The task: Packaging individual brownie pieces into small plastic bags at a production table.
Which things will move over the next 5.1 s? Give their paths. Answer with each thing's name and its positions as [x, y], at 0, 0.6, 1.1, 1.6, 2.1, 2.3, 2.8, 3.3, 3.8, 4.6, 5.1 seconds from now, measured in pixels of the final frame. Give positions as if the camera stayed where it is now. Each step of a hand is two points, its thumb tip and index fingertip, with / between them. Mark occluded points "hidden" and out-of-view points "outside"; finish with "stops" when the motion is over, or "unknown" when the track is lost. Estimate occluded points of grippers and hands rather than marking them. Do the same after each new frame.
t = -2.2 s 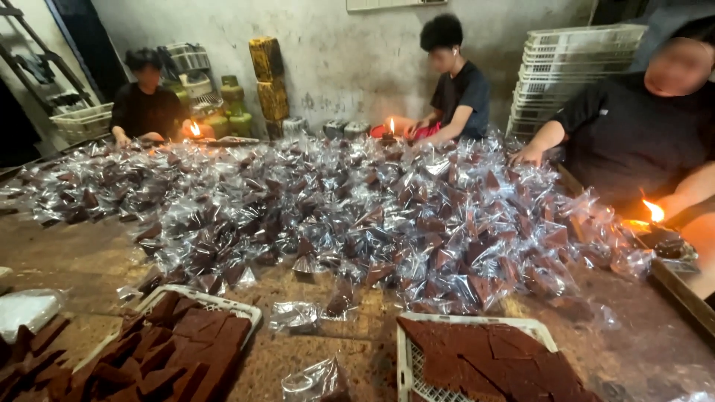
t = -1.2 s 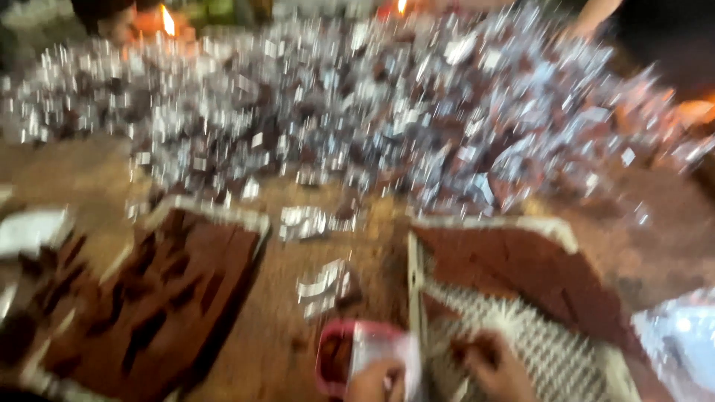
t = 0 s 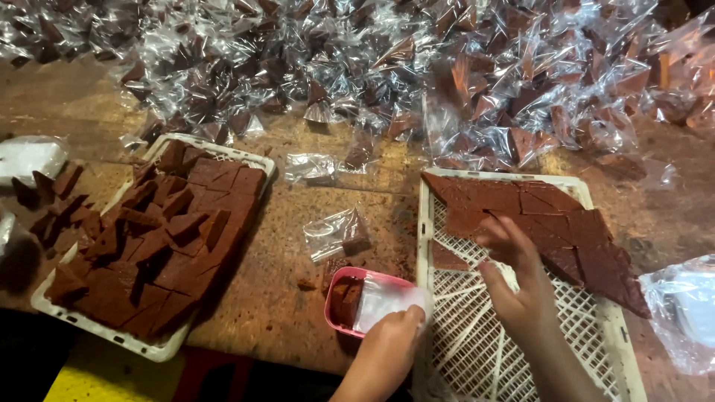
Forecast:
small brownie wedge: [448, 258] [454, 286] [471, 292] [456, 329] [452, 330] [455, 326] [457, 341] [435, 330] hidden hidden hidden
brownie corner wedge: [611, 275] [611, 275] [611, 275] [611, 275] [611, 275] [611, 275] [611, 275] [611, 275] [611, 275] [604, 259] [487, 332]
small clear plastic bag: [393, 304] [394, 309] [395, 316] [422, 322] [451, 329] [455, 324] [462, 336] [427, 319] hidden hidden hidden
left hand: [416, 331]/[416, 327] [404, 321]/[406, 326] [396, 318]/[404, 328] [463, 381]/[493, 345] [440, 351]/[434, 326] [443, 353]/[439, 327] [451, 349]/[459, 325] [409, 335]/[421, 316] [457, 344]/[461, 312] [496, 387]/[492, 367] [474, 369]/[469, 379]
right hand: [485, 269]/[502, 215] [446, 295]/[442, 278] [465, 301]/[470, 292] [464, 344]/[464, 313] [464, 363]/[467, 362] [476, 359]/[479, 356] [464, 348]/[466, 318] [424, 344]/[417, 313] [452, 359]/[447, 349] [591, 225]/[624, 212] [482, 322]/[490, 291]

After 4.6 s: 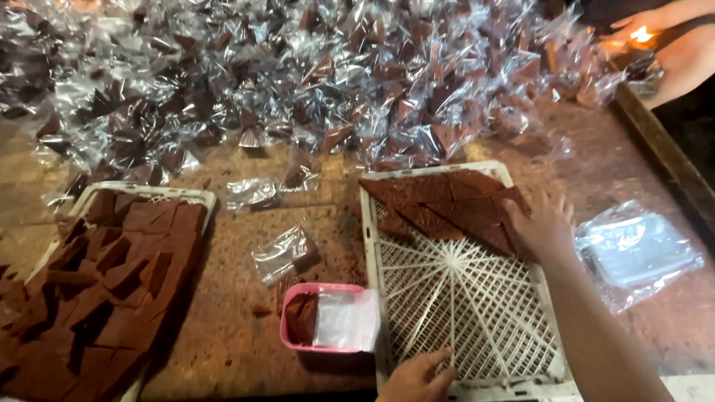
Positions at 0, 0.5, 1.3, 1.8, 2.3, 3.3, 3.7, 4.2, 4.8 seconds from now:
brownie corner wedge: [516, 229] [438, 317] [386, 319] hidden hidden hidden hidden hidden hidden
triangular brownie piece: hidden hidden hidden [412, 343] [412, 343] [412, 343] [413, 314] [414, 284] [404, 294]
left hand: [455, 367]/[453, 349] [428, 354]/[426, 365] [369, 338]/[379, 296] [362, 348]/[374, 339] [368, 340]/[381, 300] [374, 338]/[388, 319] [414, 338]/[421, 296] [384, 339]/[375, 329] [430, 327]/[443, 314]
right hand: [507, 200]/[533, 184] [435, 309]/[440, 279] [403, 348]/[382, 315] [428, 300]/[411, 280] [416, 333]/[379, 325] [447, 304]/[451, 278] [420, 336]/[410, 325] [405, 304]/[417, 293] [420, 301]/[419, 291]

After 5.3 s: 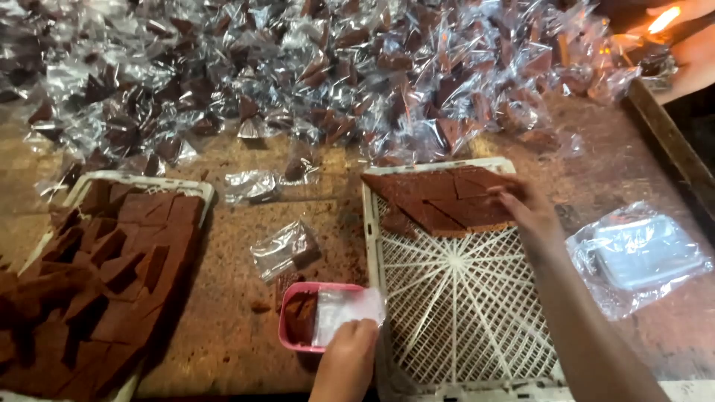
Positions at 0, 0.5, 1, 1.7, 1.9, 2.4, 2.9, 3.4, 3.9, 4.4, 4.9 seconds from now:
triangular brownie piece: hidden [458, 245] [473, 256] [473, 256] [486, 263] [415, 330] [402, 199] hidden hidden hidden hidden
long brownie wedge: hidden hidden hidden hidden [444, 247] [444, 247] [444, 247] [444, 247] [435, 225] [466, 254] [497, 282]
triangular brownie piece: hidden hidden hidden hidden hidden hidden hidden hidden hidden [402, 230] [440, 261]
small clear plastic bag: hidden hidden hidden [350, 315] [348, 317] [381, 297] [401, 188] hidden hidden hidden hidden
small clear plastic bag: hidden hidden hidden hidden hidden hidden [348, 318] [342, 318] [383, 323] [383, 323] [391, 326]
left hand: [369, 341]/[369, 339] [365, 325]/[371, 331] [386, 340]/[395, 299] [367, 346]/[378, 335] [370, 341]/[373, 335] [405, 355]/[412, 305] [374, 333]/[374, 323] [364, 338]/[376, 307] [451, 386]/[465, 360] [459, 387]/[464, 385] outside
right hand: [503, 197]/[497, 181] [480, 252]/[476, 236] [447, 323]/[446, 304] [489, 270]/[490, 233] [476, 292]/[498, 249] [446, 368]/[418, 326] [469, 276]/[469, 240] [421, 304]/[406, 282] [432, 250]/[415, 252] [410, 251]/[415, 235] [398, 337]/[401, 321]

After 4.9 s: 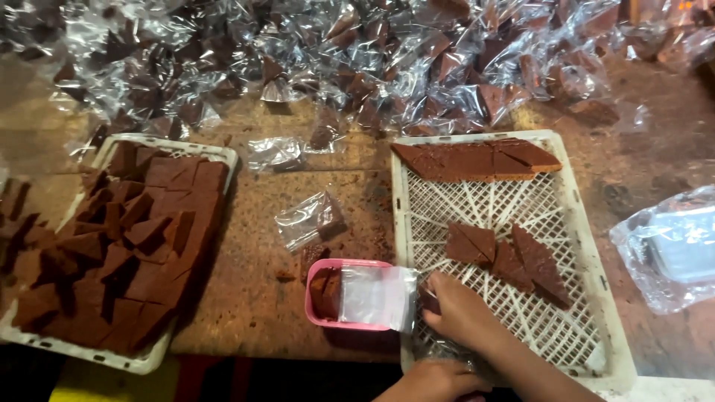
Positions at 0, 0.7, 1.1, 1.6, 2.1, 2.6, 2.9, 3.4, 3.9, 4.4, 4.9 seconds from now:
long brownie wedge: [541, 266] [541, 266] [541, 266] [541, 266] [541, 266] [541, 266] [541, 266] [526, 253] [514, 243] [505, 255] [452, 286]
triangular brownie piece: [478, 240] [478, 240] [478, 240] [439, 270] [461, 240] hidden hidden hidden hidden hidden hidden
triangular brownie piece: [461, 248] [461, 248] [461, 248] [461, 248] [454, 258] [449, 267] [453, 304] [487, 259] hidden hidden hidden
small clear plastic bag: [430, 307] [434, 373] hidden hidden hidden hidden hidden hidden hidden hidden hidden
left hand: [481, 397]/[486, 387] [440, 322]/[438, 327] [394, 310]/[396, 307] [389, 306]/[403, 275] [416, 316]/[420, 299] [383, 303]/[390, 292] [431, 317]/[435, 276] [398, 314]/[400, 309] [399, 321]/[406, 310] [406, 328]/[416, 285] [440, 344]/[459, 319]
right hand: [425, 312]/[428, 297] [446, 367]/[443, 359] [508, 208]/[502, 197] [453, 284]/[439, 270] [471, 259]/[459, 231] [459, 281]/[454, 265] [439, 315]/[440, 304] [530, 266]/[521, 239] [519, 265]/[521, 250] [523, 272]/[533, 251] [477, 303]/[453, 294]

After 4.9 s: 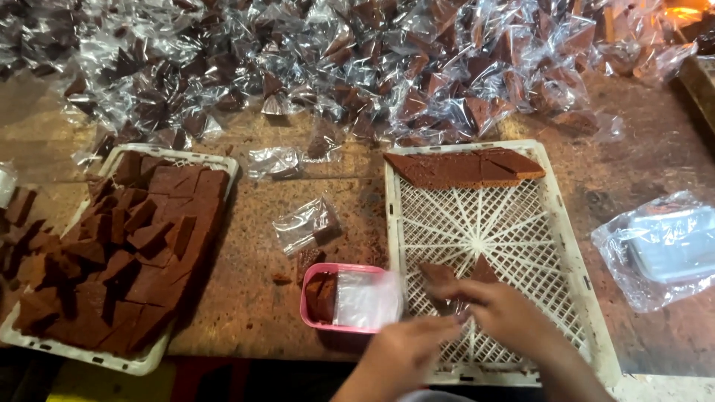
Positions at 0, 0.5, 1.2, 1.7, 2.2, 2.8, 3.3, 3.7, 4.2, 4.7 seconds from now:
triangular brownie piece: [484, 271] [469, 293] [452, 299] hidden hidden hidden hidden hidden hidden hidden
small brownie wedge: hidden [439, 279] [435, 287] [431, 292] [416, 279] hidden hidden hidden hidden hidden
large pointed brownie piece: [417, 169] [417, 169] [417, 169] [417, 169] [417, 169] [406, 162] [422, 277] [429, 281] stops
long brownie wedge: hidden hidden hidden hidden hidden [479, 167] [479, 167] [469, 177] [504, 303] [480, 353]
left hand: [433, 342]/[450, 317] [386, 316]/[390, 310] [410, 324]/[419, 311] [382, 325]/[391, 313] [444, 325]/[454, 305] [482, 358]/[483, 328] [482, 335]/[478, 321] [486, 344]/[482, 330] [464, 332]/[460, 341] [398, 315]/[395, 317]
right hand: [467, 303]/[445, 295] [472, 301]/[469, 281] [468, 290]/[444, 274] [435, 308]/[433, 281] [438, 309]/[432, 272] [407, 168]/[417, 159] [437, 280]/[431, 266] [462, 192]/[455, 180] [489, 276]/[466, 271] [462, 362]/[475, 339]

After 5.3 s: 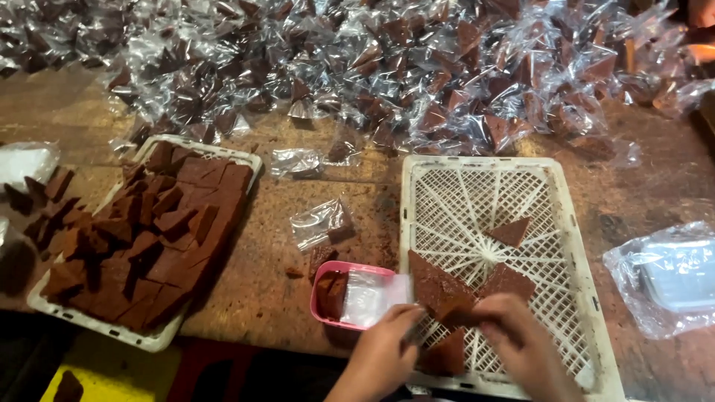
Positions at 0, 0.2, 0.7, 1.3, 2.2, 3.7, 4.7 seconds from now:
long brownie wedge: [469, 317] [450, 338] hidden hidden hidden hidden hidden
triangular brownie piece: [445, 354] [447, 355] [452, 358] [428, 305] [425, 321] outside [490, 340]
small clear plastic bag: hidden hidden [383, 297] [378, 294] [379, 291] [403, 288] [408, 300]
left hand: [408, 346]/[422, 311] [447, 345]/[457, 321] [407, 322]/[403, 307] [395, 318]/[405, 286] [401, 321]/[415, 286] [426, 318]/[441, 301] [451, 344]/[463, 298]
right hand: [479, 334]/[463, 319] [462, 351]/[456, 316] [478, 353]/[458, 327] [462, 337]/[443, 307] [458, 346]/[439, 327] outside [516, 336]/[523, 339]

